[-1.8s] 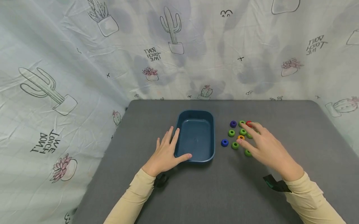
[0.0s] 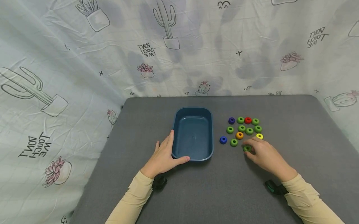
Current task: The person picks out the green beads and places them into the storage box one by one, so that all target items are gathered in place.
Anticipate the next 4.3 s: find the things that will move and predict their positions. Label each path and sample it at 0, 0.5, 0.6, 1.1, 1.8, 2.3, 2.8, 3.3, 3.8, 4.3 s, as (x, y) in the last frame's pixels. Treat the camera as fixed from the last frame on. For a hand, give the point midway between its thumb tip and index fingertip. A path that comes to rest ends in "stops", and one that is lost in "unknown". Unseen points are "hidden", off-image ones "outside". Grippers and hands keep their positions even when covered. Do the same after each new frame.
green bead: (247, 149) (246, 148) (246, 147) (237, 138) (214, 129) (198, 122) (188, 119) (182, 121) (181, 122) (182, 124)
right hand: (243, 150) (242, 149) (242, 148) (234, 140) (211, 131) (195, 124) (185, 120) (179, 121) stops

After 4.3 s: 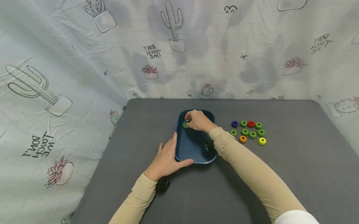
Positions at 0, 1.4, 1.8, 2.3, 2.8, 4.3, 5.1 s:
green bead: (238, 146) (238, 146) (238, 146) (238, 146) (238, 146) (237, 148) (232, 139)
right hand: (183, 123) (207, 123) (221, 128) (233, 138) (235, 145) (235, 149) (229, 141)

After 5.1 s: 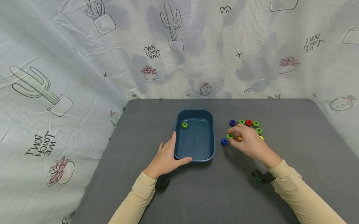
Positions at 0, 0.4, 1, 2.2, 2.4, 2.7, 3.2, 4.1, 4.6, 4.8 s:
green bead: (230, 136) (222, 132) (204, 125) (190, 121) (189, 123) stops
right hand: (227, 138) (219, 133) (201, 126) (186, 120) (186, 122) (186, 124) (186, 122) (196, 117) (210, 118) (215, 119)

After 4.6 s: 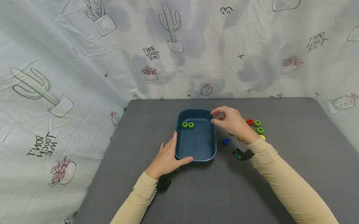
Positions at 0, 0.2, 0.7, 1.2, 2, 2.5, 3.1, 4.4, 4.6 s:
green bead: (232, 134) (232, 134) (232, 134) (232, 134) (232, 132) (232, 131) (228, 127) (199, 124) (195, 122)
right hand: (210, 119) (216, 119) (225, 125) (229, 128) (229, 131) (229, 132) (226, 129) (197, 125) (193, 124)

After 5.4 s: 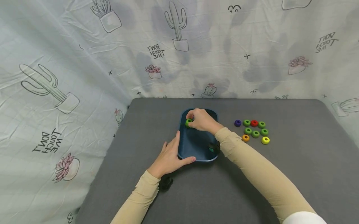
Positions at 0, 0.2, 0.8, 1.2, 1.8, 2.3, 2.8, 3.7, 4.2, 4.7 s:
right hand: (185, 122) (185, 124) (184, 128) (184, 128) (185, 127) (189, 123) (199, 116) (222, 121) (237, 125) (247, 130)

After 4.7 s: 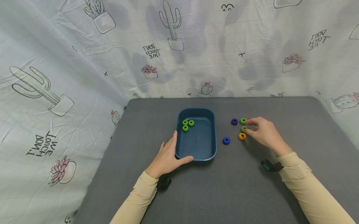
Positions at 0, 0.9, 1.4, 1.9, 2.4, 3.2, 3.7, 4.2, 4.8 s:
green bead: hidden (252, 132) (252, 132) (249, 129) (239, 129) (215, 128) (201, 125) (193, 120) (190, 119)
right hand: (244, 128) (248, 132) (248, 132) (245, 130) (236, 129) (213, 130) (198, 126) (191, 121) (188, 120)

